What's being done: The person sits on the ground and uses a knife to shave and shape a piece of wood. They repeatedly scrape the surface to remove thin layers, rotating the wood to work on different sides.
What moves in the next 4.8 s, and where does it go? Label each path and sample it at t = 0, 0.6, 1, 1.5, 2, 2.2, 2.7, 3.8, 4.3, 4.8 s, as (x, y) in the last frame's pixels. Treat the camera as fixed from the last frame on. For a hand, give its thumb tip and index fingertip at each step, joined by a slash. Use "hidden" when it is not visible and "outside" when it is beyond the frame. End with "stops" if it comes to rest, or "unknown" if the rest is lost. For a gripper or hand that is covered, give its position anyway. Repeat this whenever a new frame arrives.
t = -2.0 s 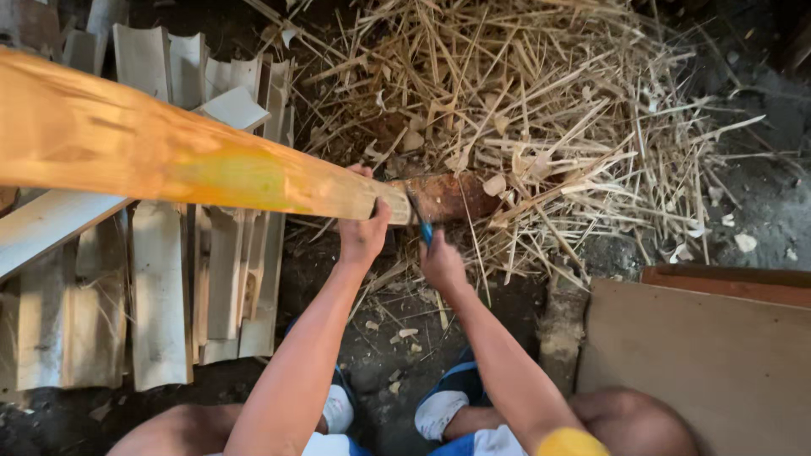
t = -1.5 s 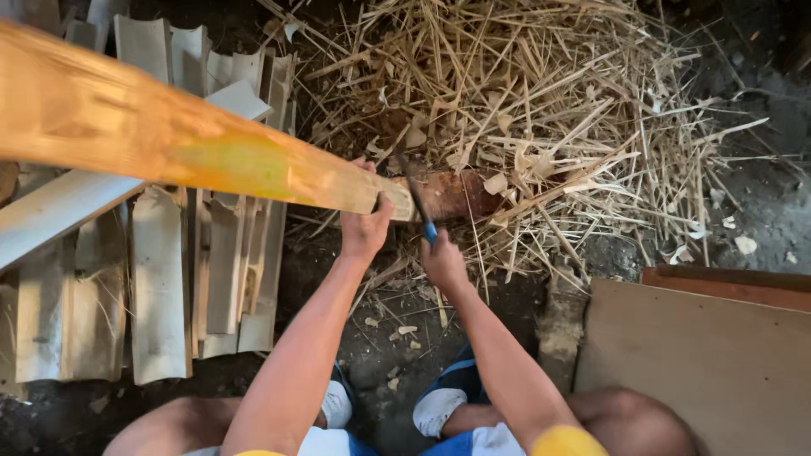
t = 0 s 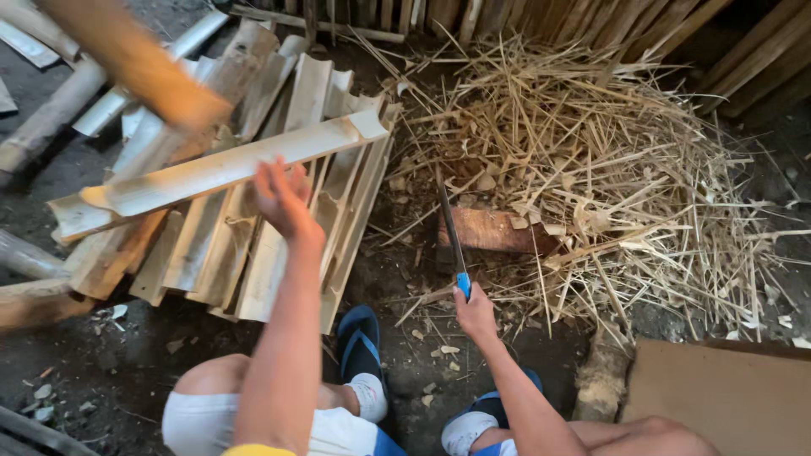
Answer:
blue-handled machete: (452, 238) (497, 237) (569, 249) (518, 229) (459, 239) (432, 219) (445, 214) (465, 233) (449, 223) (450, 180)
split bamboo half: (222, 171) (222, 171) (222, 171) (222, 171) (222, 171) (222, 171) (283, 177) (373, 175) (427, 189) (425, 184)
reddish wooden chopping block: (494, 232) (489, 220) (509, 235) (490, 242) (492, 250) stops
left hand: (272, 173)/(263, 168) (466, 258)/(457, 225) (490, 266)/(502, 225) (459, 279)/(473, 238) (425, 217)/(416, 209) (360, 185)/(369, 189) (355, 174)/(351, 171) (409, 205)/(366, 174) (452, 186)/(393, 136) (448, 183)/(396, 138)
right hand: (456, 288)/(466, 296) (501, 292)/(509, 296) (553, 272)/(562, 279) (511, 274)/(526, 282) (461, 273)/(472, 275) (442, 272)/(452, 276) (450, 268)/(456, 275) (461, 298)/(473, 295) (460, 312)/(475, 289) (457, 299)/(472, 284)

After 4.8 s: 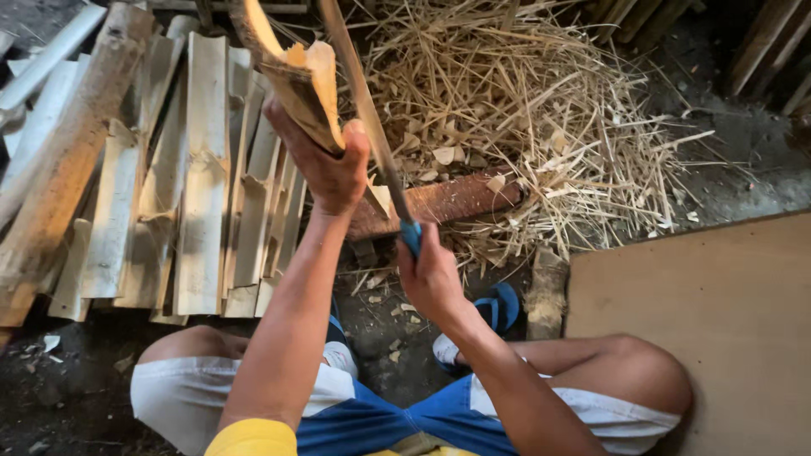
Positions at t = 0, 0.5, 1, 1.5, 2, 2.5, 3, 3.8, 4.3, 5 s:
blue-handled machete: (374, 133) (391, 215) (392, 211) (407, 225) (362, 109) (362, 173) (358, 182) (394, 227) (444, 233) (377, 150)
split bamboo half: (314, 111) (310, 110) (314, 101) (310, 127) (308, 146) (306, 149) (292, 131) (289, 141) (279, 138) (299, 117)
left hand: (359, 126)/(299, 87) (345, 130)/(291, 96) (352, 126)/(304, 94) (350, 139)/(313, 107) (342, 165)/(330, 123) (350, 170)/(328, 129) (345, 154)/(318, 120) (345, 160)/(305, 119) (325, 154)/(291, 109) (305, 122)/(312, 120)
right hand: (400, 247)/(413, 231) (402, 249)/(414, 240) (404, 243)/(416, 235) (412, 256)/(425, 249) (398, 245)/(408, 219) (383, 239)/(398, 233) (382, 252)/(392, 241) (396, 256)/(409, 255) (433, 271)/(446, 265) (411, 252)/(422, 246)

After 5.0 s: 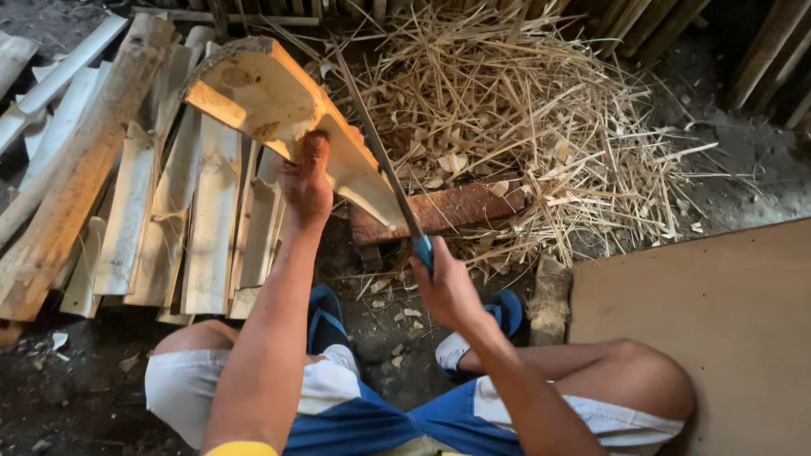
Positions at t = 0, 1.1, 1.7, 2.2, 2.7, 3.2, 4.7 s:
blue-handled machete: (385, 165) (425, 240) (374, 177) (416, 251) (403, 221) (418, 236) (439, 120)
split bamboo half: (310, 133) (293, 148) (314, 146) (310, 154) (306, 140) (266, 142) (255, 184)
left hand: (317, 139)/(323, 137) (291, 156)/(278, 141) (367, 165)/(296, 142) (361, 164)/(287, 143) (361, 164)/(290, 133) (330, 159)/(250, 149) (378, 217)/(355, 193)
right hand: (417, 264)/(428, 259) (429, 279)/(443, 271) (403, 274)/(413, 272) (419, 281)/(431, 276) (408, 274)/(419, 273) (414, 279)/(430, 270) (441, 217)/(442, 215)

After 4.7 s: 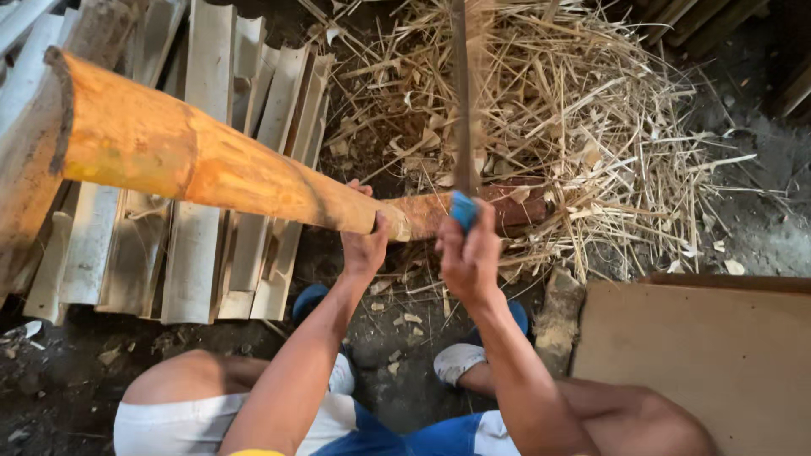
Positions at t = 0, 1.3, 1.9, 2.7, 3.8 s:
blue-handled machete: (463, 114) (437, 211) (419, 279) (415, 230) (386, 227)
split bamboo half: (241, 171) (246, 157) (278, 96) (316, 117) (299, 167)
left hand: (381, 216)/(357, 187) (391, 213)/(367, 186) (351, 173)/(278, 141) (333, 168)/(325, 150) (342, 188)/(285, 119)
right hand: (454, 227)/(455, 223) (427, 238)/(433, 233) (414, 288)/(424, 292) (415, 280)/(424, 286) (390, 264)/(403, 254)

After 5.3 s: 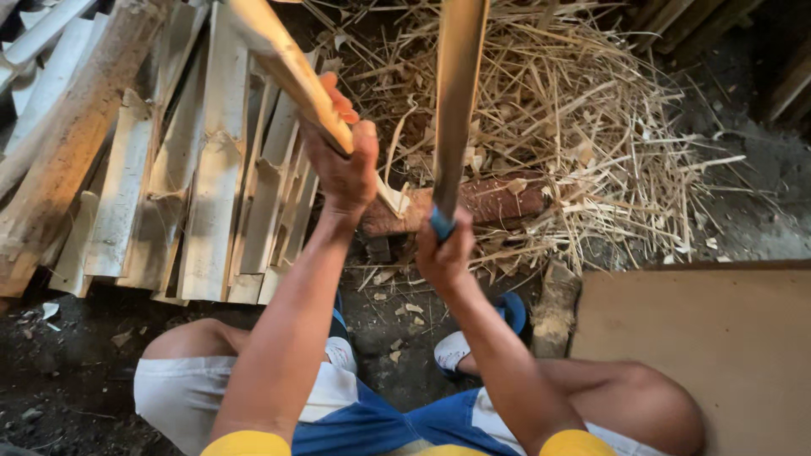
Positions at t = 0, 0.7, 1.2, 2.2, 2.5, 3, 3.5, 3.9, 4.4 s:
blue-handled machete: (454, 114) (407, 216) (407, 217) (395, 157) (411, 190) (426, 221) (422, 223) (427, 224) (379, 142)
split bamboo half: (317, 108) (326, 98) (318, 101) (317, 105) (323, 111) (317, 116) (297, 118) (307, 116) (336, 99)
left hand: (366, 125)/(327, 78) (379, 119)/(334, 75) (374, 122)/(326, 81) (328, 109)/(351, 96) (345, 116)/(373, 112) (329, 118)/(364, 117) (308, 120)/(333, 108) (322, 124)/(348, 116) (391, 138)/(328, 74)
right hand: (422, 217)/(431, 206) (413, 244)/(426, 236) (414, 245)/(428, 242) (426, 251)/(425, 263) (428, 240)/(430, 259) (434, 246)/(440, 260) (428, 251)/(433, 260) (438, 255)/(442, 268) (411, 256)/(405, 269)

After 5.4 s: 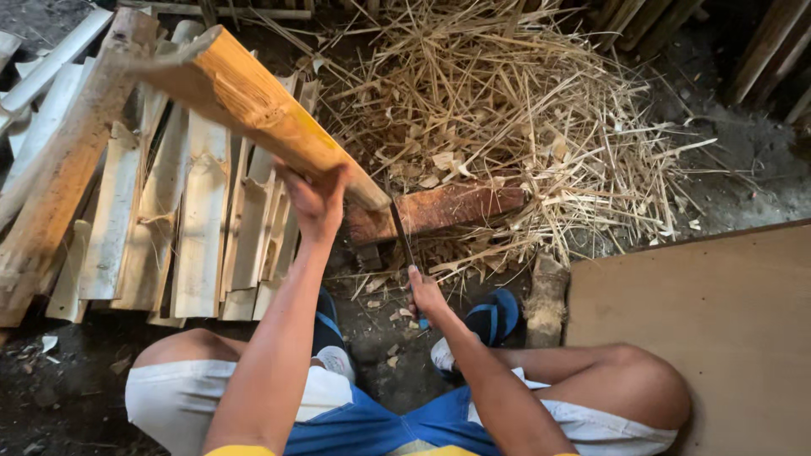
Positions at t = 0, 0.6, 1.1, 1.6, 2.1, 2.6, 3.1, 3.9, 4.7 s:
blue-handled machete: (402, 237) (408, 221) (422, 207) (523, 111) (475, 100) (440, 120) (419, 126) (400, 209) (397, 207)
split bamboo half: (279, 133) (229, 162) (222, 183) (229, 196) (230, 201) (230, 195) (225, 204) (224, 199) (227, 210)
left hand: (346, 167)/(274, 149) (353, 193)/(324, 165) (362, 200)/(351, 178) (366, 205)/(347, 182) (364, 204)/(339, 180) (364, 205)/(339, 182) (359, 209)/(332, 184) (371, 207)/(353, 185) (376, 227)/(367, 215)
right hand: (413, 268)/(409, 286) (421, 267)/(428, 265) (416, 226)/(419, 235) (434, 208)/(438, 205) (442, 203)/(451, 186) (434, 206)/(439, 199) (426, 212)/(430, 212) (409, 247)/(419, 248) (408, 249)/(421, 251)

